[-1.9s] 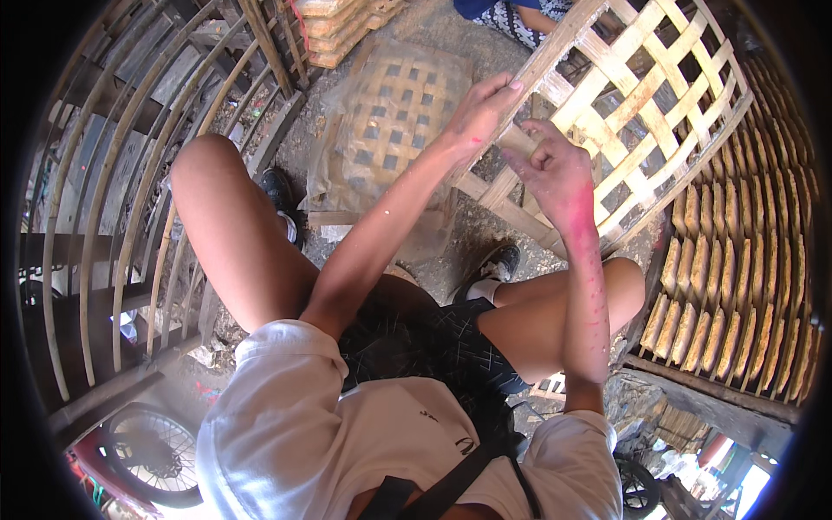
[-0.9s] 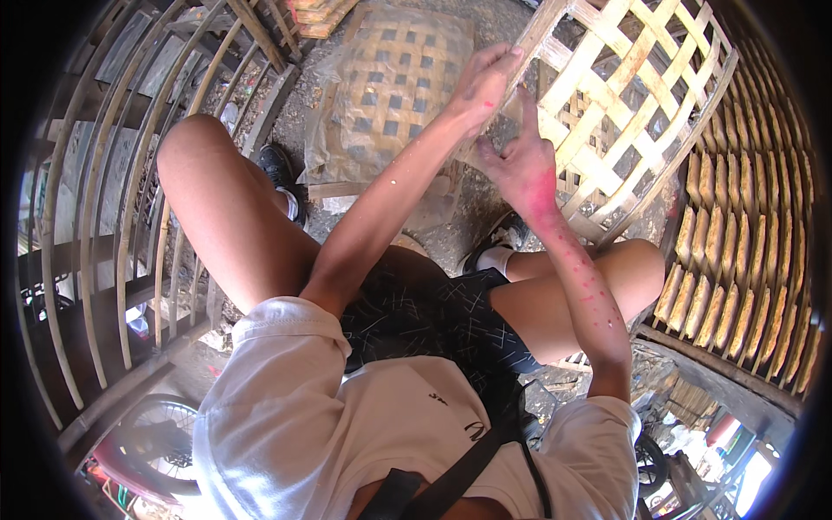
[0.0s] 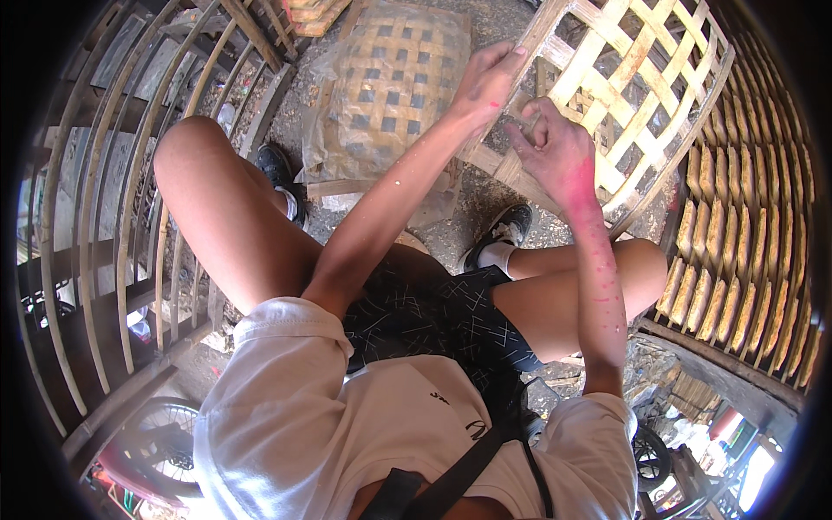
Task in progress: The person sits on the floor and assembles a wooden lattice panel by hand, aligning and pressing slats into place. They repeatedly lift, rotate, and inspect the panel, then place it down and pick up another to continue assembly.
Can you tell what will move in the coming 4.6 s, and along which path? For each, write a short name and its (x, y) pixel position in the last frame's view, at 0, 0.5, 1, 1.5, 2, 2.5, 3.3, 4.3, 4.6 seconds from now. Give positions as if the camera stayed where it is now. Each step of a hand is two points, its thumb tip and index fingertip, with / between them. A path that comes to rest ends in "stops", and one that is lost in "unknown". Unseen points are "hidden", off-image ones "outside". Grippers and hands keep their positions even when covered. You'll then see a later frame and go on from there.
woven bamboo lattice panel: (614, 99) (616, 101) (623, 96) (623, 96) (625, 96) (629, 99) (629, 100) stops
small tan scrubbing pad: (528, 127) (537, 117) (543, 121) (538, 121) hidden hidden (549, 118) (542, 122) (541, 127)
right hand: (514, 127)/(530, 125) (519, 110)/(537, 99) (530, 109)/(534, 106) (524, 119)/(534, 108) (521, 126)/(525, 117) (535, 102)/(537, 96) (534, 107)/(537, 100) (528, 121)/(538, 95) (530, 123)/(536, 99)

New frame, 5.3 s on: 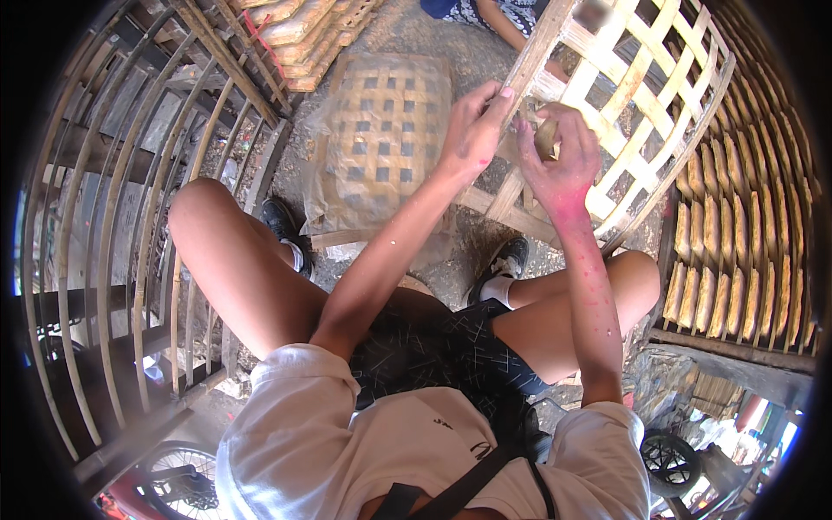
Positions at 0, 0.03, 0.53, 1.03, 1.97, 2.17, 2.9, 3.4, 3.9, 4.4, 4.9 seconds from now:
woven bamboo lattice panel: (611, 109) (612, 108) (616, 109) (621, 110) (632, 113) (633, 113) (636, 106) (638, 110) (639, 107) (644, 99) (646, 95)
small tan scrubbing pad: (547, 136) (548, 136) (543, 139) (546, 126) (569, 123) (565, 127) (609, 128) (575, 112) (574, 100) (590, 82) (610, 61)
left hand: (507, 90)/(509, 108) (507, 89)/(510, 108) (513, 92)/(517, 107) (518, 94)/(520, 110) (523, 96)/(525, 111) (522, 102)/(523, 112) (523, 93)/(528, 111) (522, 95)/(525, 111) (519, 96)/(518, 112) (520, 97)/(514, 115) (519, 98)/(511, 114)
right hand: (523, 127)/(540, 118) (522, 127)/(541, 113) (517, 125)/(540, 108) (526, 112)/(533, 109) (537, 108)/(563, 87) (544, 110)/(557, 95) (589, 94)/(597, 100) (549, 93)/(569, 81) (559, 74)/(568, 73) (575, 53)/(578, 53) (594, 31)/(598, 24)

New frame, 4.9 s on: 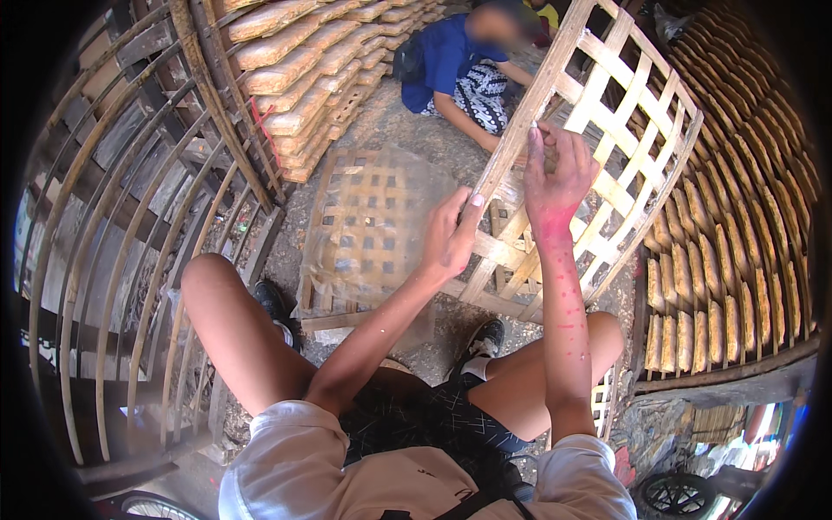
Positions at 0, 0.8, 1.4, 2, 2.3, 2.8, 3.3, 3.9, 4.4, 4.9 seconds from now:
woven bamboo lattice panel: (585, 177) (585, 171) (582, 165) (583, 157) (579, 153) (574, 149) (565, 142) (571, 150) (563, 159) (560, 165)
small tan scrubbing pad: (550, 156) (559, 120) (569, 133) (564, 121) (569, 107) (577, 86) hidden hidden hidden hidden
left hand: (478, 198)/(473, 212) (480, 198)/(475, 210) (470, 194)/(463, 208) (467, 193)/(464, 207) (464, 191)/(462, 203) (455, 191)/(455, 202) (450, 193)/(452, 201) (455, 202)/(455, 211) (454, 208)/(451, 213) (454, 210)/(453, 211)
right hand: (535, 132)/(539, 124) (550, 101)/(555, 91) (551, 121)/(562, 103) (539, 99)/(544, 84) (558, 100)/(563, 107) (552, 69)/(556, 63) (541, 59)/(544, 67) (572, 46)/(572, 70) (592, 26)/(596, 24) (583, 45)/(596, 36)

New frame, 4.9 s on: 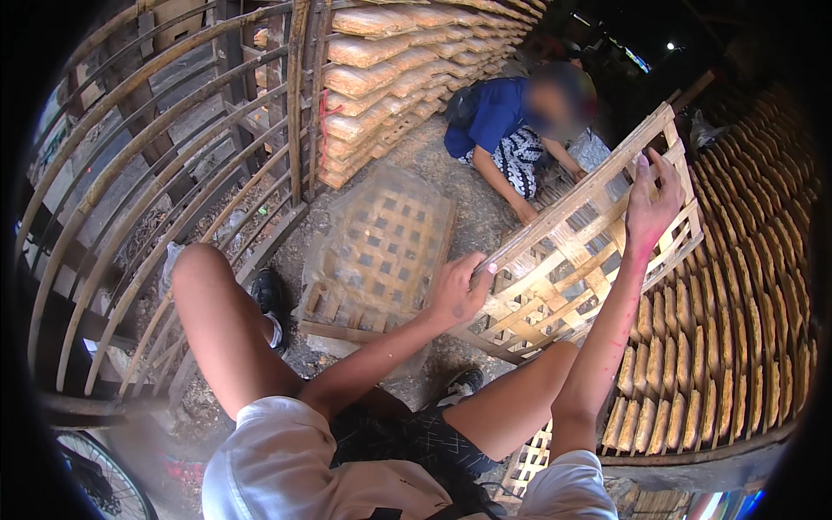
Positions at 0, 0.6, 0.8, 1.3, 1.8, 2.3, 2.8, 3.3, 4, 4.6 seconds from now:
woven bamboo lattice panel: (588, 252) (580, 255) (584, 260) (594, 234) (588, 239) (593, 235) (584, 230) (570, 214) (532, 238) (534, 232)
left hand: (489, 267)/(486, 267) (482, 261)/(480, 259) (491, 269)/(488, 265) (510, 287)/(502, 284) (492, 252)/(490, 258) (493, 246)/(491, 256) (486, 241)/(483, 252) (471, 222)/(475, 231) (460, 219)/(464, 228) (450, 219)/(450, 234)
right hand: (638, 160)/(650, 154) (653, 161)/(647, 161) (663, 166)/(657, 172) (669, 153)/(661, 153) (640, 237)/(630, 250) (547, 202)/(564, 190) (562, 197)/(561, 204) (487, 240)/(492, 216) (569, 247)/(570, 246) (598, 258)/(606, 255)

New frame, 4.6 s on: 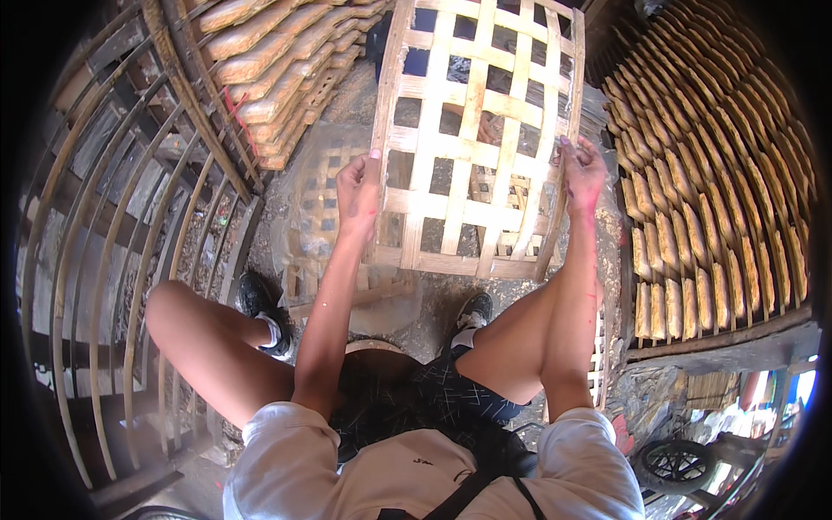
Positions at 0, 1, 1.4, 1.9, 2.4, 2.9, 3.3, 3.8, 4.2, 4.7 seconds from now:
woven bamboo lattice panel: (478, 133) (492, 124) (488, 123) (495, 116) (506, 127) (498, 136) (502, 141) (491, 144) (479, 145) (455, 141)
left hand: (378, 151)/(387, 167) (396, 169)/(388, 174) (393, 172)/(383, 179) (391, 188)/(380, 193) (396, 195)/(382, 198) (397, 190)/(385, 190) (398, 193)/(388, 191) (393, 186)/(382, 187) (387, 181)/(378, 184) (369, 174)/(368, 175)
right hand: (563, 140)/(572, 136) (583, 116)/(589, 119) (583, 109)/(585, 122) (587, 95)/(575, 113) (595, 100)/(582, 117) (593, 127)/(585, 129) (587, 136)/(588, 128) (582, 133)/(589, 114) (565, 145)/(590, 111) (539, 142)/(566, 111)

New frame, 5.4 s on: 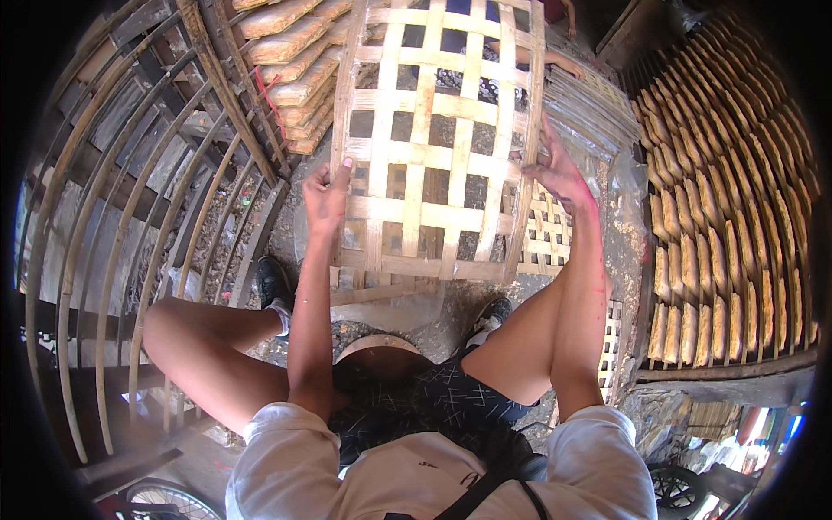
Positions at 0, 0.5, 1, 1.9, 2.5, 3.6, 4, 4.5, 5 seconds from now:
woven bamboo lattice panel: (437, 133) (438, 139) (468, 175) (463, 176) (482, 180) (489, 126) (476, 133) (470, 146) (400, 175)
translucent plastic sheet: (369, 294) (369, 294) (369, 294) (369, 294) (369, 294) (355, 238) (356, 229) (365, 222) (361, 273)
left hand: (347, 160)/(347, 175) (351, 157)/(355, 174) (398, 181)/(393, 189) (394, 164)/(391, 177) (394, 218)/(381, 197) (380, 288)/(380, 271) (348, 220)/(343, 203) (352, 214)/(353, 209) (281, 217)/(275, 213)
right hand: (524, 163)/(542, 116) (543, 132)/(530, 134) (533, 161)/(541, 177) (544, 222)/(553, 209) (546, 198)/(548, 221) (546, 161)/(539, 173) (533, 166)/(526, 182) (533, 179)/(526, 198) (466, 193)/(464, 219)

